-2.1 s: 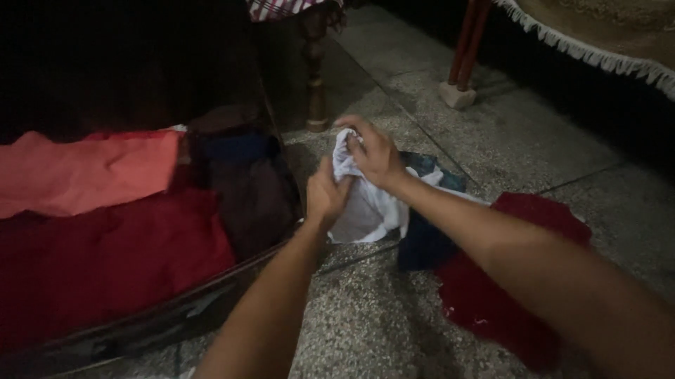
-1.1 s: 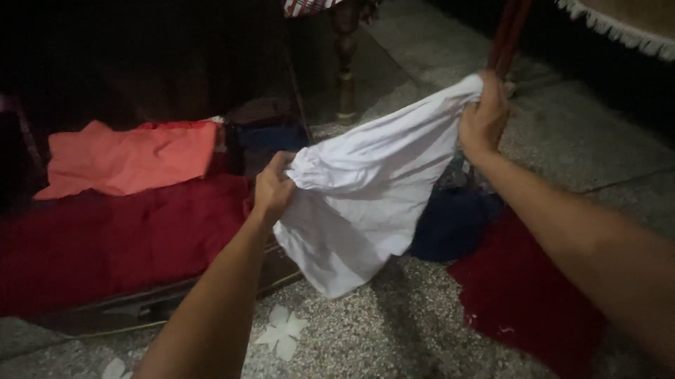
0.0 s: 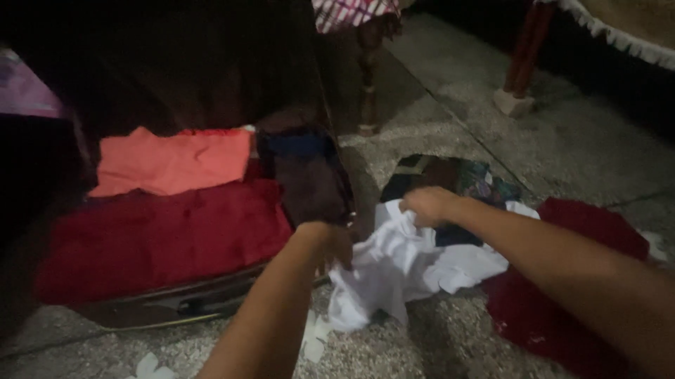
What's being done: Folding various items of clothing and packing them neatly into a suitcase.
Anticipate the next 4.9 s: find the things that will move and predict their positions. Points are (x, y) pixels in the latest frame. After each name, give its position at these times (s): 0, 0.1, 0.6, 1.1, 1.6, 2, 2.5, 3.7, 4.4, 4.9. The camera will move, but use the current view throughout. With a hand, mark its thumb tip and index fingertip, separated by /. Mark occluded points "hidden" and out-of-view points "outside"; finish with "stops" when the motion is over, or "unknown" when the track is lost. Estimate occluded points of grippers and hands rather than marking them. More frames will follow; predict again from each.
white trousers: (399, 263) (402, 263) (406, 243) (400, 242) (406, 245) (411, 220) (408, 244) (363, 288) outside outside
left hand: (373, 238)/(363, 234) (372, 245)/(363, 243) (375, 241)/(370, 242) (325, 188)/(318, 180) (350, 199)/(344, 175) (334, 178)/(320, 168) (349, 190)/(342, 177) (238, 256)/(228, 249) outside/(113, 375) outside
right hand: (417, 225)/(404, 213) (426, 224)/(414, 216) (413, 173)/(404, 178) (434, 191)/(437, 175) (450, 178)/(453, 184) (466, 141)/(475, 130) (441, 165)/(428, 165) (280, 330)/(272, 302) outside outside

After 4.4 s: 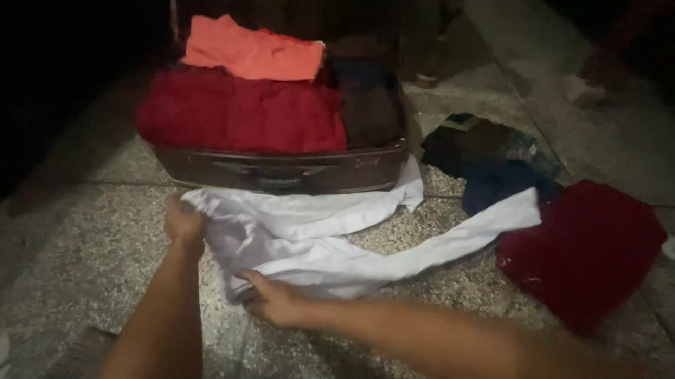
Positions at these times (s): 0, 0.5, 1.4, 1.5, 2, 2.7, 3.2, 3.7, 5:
white trousers: (306, 247) (291, 267) (275, 286) (259, 305) (248, 314) (262, 286) (283, 297) (271, 313) (265, 319)
left hand: (204, 211)/(187, 193) (192, 303)/(167, 277) (172, 364)/(164, 346) outside/(121, 368) (200, 354)/(169, 323) (264, 330)/(263, 310) (259, 307)/(266, 292) (240, 346)/(230, 309) (143, 343)/(124, 350)
right hand: (250, 310)/(237, 273) (189, 377)/(188, 359) (405, 217)/(398, 210) (437, 223)/(422, 212) (411, 254)/(405, 246) (436, 250)/(429, 242) (464, 270)/(444, 256) (494, 278)/(489, 279) (458, 232)/(458, 219)

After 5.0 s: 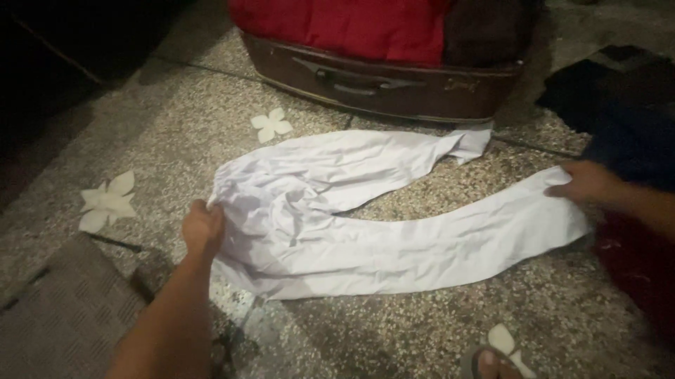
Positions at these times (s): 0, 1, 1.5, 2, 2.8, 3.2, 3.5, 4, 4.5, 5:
white trousers: (316, 219) (319, 214) (347, 195) (336, 186) (321, 212) (319, 213) (318, 215) (305, 211) (307, 209) (292, 208)
left hand: (219, 205)/(206, 207) (261, 205)/(255, 187) (347, 209)/(340, 184) (293, 195)/(304, 184) (261, 189)/(259, 185) (262, 188)/(260, 188) (258, 197)/(259, 189) (432, 185)/(426, 155) (446, 147)/(441, 137) (416, 127)/(406, 125)
right hand: (546, 194)/(554, 180) (526, 187)/(527, 171) (417, 184)/(403, 163) (469, 167)/(456, 163) (534, 115)/(539, 111) (503, 184)/(494, 176) (497, 185)/(498, 176) (506, 151)/(503, 151) (468, 159)/(466, 143) (421, 117)/(415, 126)

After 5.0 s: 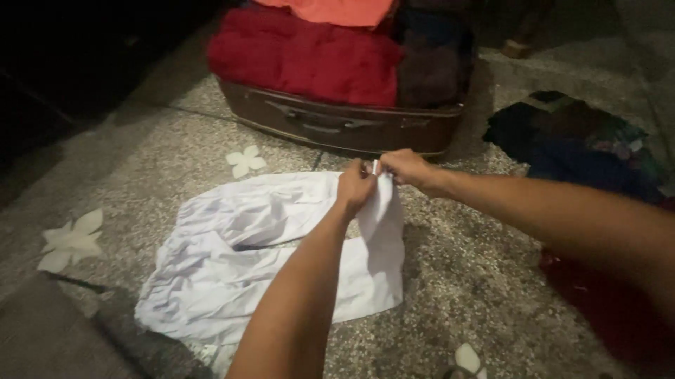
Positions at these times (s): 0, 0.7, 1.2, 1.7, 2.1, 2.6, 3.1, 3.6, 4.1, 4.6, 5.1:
white trousers: (258, 258) (247, 261) (246, 261) (241, 264) (244, 266) (243, 269) (252, 269) (273, 269) (317, 254) (324, 243) (328, 231)
left hand: (376, 173)/(367, 171) (355, 165)/(355, 160) (362, 168)/(366, 165) (368, 174)/(367, 170) (367, 173)/(364, 171) (368, 174)/(361, 172) (367, 191)/(360, 178) (354, 231)/(348, 211) (276, 265)/(276, 250) (248, 240)/(251, 241) (199, 219)/(186, 218)
right hand: (379, 164)/(375, 173) (365, 177)/(355, 167) (372, 162)/(369, 151) (371, 167)/(364, 157) (369, 176)/(366, 163) (371, 167)/(373, 162) (370, 174)/(371, 168) (396, 183)/(388, 177) (476, 155)/(473, 151) (504, 154)/(499, 146) (521, 132)/(522, 130)

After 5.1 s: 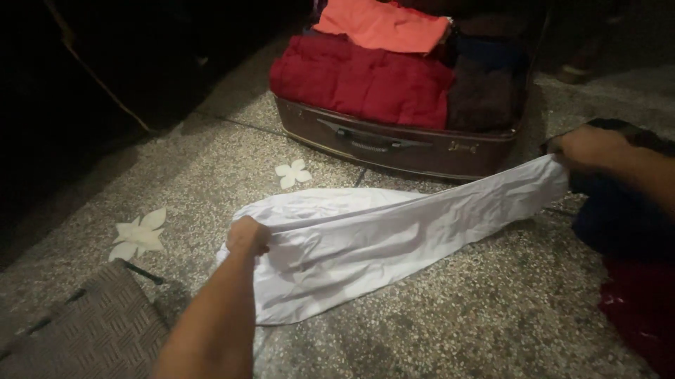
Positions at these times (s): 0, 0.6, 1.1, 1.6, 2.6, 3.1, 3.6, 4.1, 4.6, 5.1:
white trousers: (364, 242) (330, 143) (296, 166) (284, 144) (265, 193) (275, 176) (303, 254) (261, 197) (249, 201) (306, 251)
left hand: (247, 220)/(235, 218) (181, 127)/(182, 124) (103, 123)/(106, 128) (73, 119)/(69, 116) (114, 146)/(111, 156) (92, 125)/(92, 120) (116, 166)/(105, 171) (115, 137)/(113, 141) (45, 145)/(35, 151) (220, 175)/(219, 175)
right hand: (569, 159)/(570, 158) (536, 52)/(540, 47) (477, 60)/(477, 54) (475, 50)/(471, 48) (448, 124)/(446, 131) (454, 72)/(458, 70) (451, 187)/(461, 194) (431, 142)/(432, 144) (432, 165)/(426, 177) (487, 221)/(484, 226)

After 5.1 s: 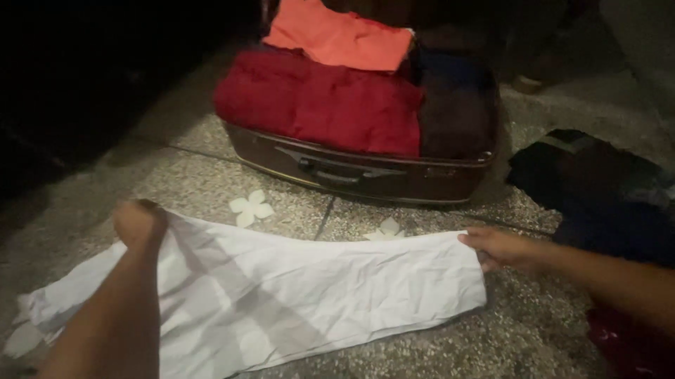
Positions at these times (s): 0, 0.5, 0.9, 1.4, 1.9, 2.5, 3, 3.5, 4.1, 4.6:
white trousers: (269, 295) (292, 266) (313, 272) (356, 281) (349, 282) (351, 281) (346, 284) (352, 280) (347, 280) (353, 291)
left hand: (156, 211)/(155, 211) (251, 206)/(239, 184) (271, 228)/(265, 203) (249, 299)/(243, 272) (248, 328)/(256, 308) (253, 328)/(252, 329) (238, 274)/(228, 274) (250, 329)/(253, 322) (255, 322)/(262, 307) (239, 367)/(256, 349)
right hand: (462, 241)/(458, 244) (476, 240)/(483, 240) (492, 246)/(503, 244) (518, 261)/(513, 246) (397, 357)/(389, 326) (397, 352)/(398, 338) (402, 340)/(400, 331) (404, 338)/(403, 329) (399, 337)/(397, 327) (404, 360)/(402, 347)

